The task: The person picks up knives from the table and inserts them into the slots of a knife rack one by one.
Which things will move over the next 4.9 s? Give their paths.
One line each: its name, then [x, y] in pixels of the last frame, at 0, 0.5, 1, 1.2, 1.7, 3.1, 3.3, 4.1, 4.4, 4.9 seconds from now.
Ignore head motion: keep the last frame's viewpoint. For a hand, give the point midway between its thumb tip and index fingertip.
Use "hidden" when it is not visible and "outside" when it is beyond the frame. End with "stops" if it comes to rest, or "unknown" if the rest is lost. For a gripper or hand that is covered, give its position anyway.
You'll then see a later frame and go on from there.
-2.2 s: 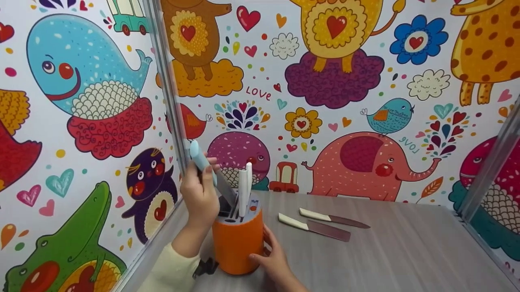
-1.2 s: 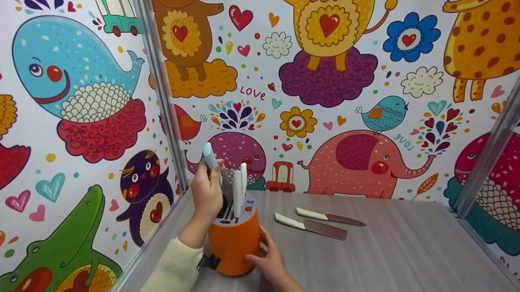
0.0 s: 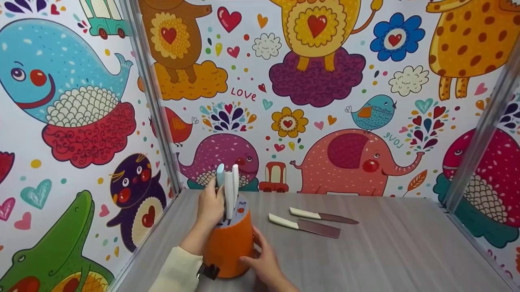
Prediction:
cream-handled cleaver: [303, 225] [303, 225] [303, 225] [303, 225] [303, 225] [303, 225] [303, 225] [304, 229] [307, 238] [306, 256]
left hand: [222, 185] [222, 185] [209, 193] [203, 205] [208, 217] stops
right hand: [245, 244] [245, 244] [245, 244] [244, 243] [244, 244] [283, 229] [286, 227] [285, 240] [289, 244] [290, 255]

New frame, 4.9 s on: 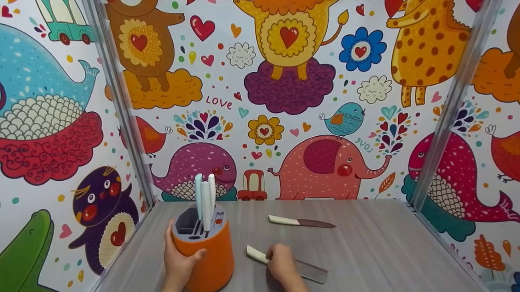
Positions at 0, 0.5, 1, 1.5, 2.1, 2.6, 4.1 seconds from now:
cream-handled cleaver: [286, 264] [287, 267] [273, 250] [260, 241] [233, 255] [222, 261] [200, 252]
left hand: [188, 232] [187, 232] [188, 233] [181, 230] [199, 238] [226, 244] [200, 232]
right hand: [270, 264] [267, 262] [262, 244] [258, 233] [231, 246] [219, 254] [228, 253]

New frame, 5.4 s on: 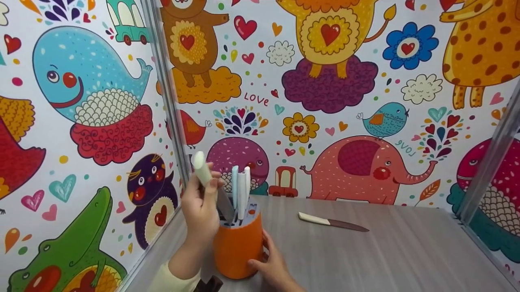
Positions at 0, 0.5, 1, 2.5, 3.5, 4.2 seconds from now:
cream-handled cleaver: [214, 188] [219, 185] [222, 188] [231, 203] stops
left hand: [214, 175] [222, 170] [225, 173] [232, 194] [225, 220] [224, 220]

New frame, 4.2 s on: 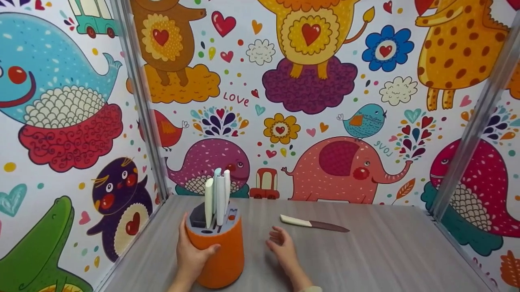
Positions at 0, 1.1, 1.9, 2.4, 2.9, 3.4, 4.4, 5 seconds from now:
cream-handled pointed knife: [314, 224] [314, 226] [318, 256] [301, 246] [287, 241] [259, 249] [238, 259] [229, 253]
left hand: [202, 227] [202, 228] [201, 227] [202, 228] [192, 224] [202, 238] [239, 240] [229, 233]
right hand: [269, 238] [296, 229] [298, 247] [288, 241] [280, 227] [254, 236] [234, 247] [241, 244]

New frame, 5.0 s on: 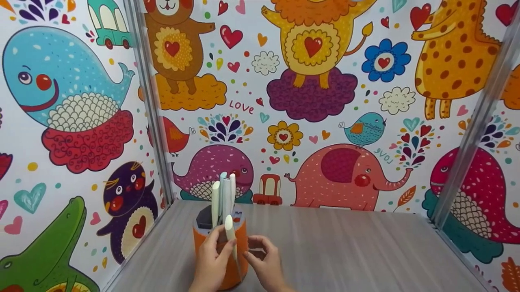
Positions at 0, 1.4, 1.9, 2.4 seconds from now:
cream-handled pointed knife: [235, 250] [201, 218] [201, 209] [202, 211]
left hand: [234, 234] [188, 206] [187, 198] [190, 201]
right hand: [245, 246] [239, 254] stops

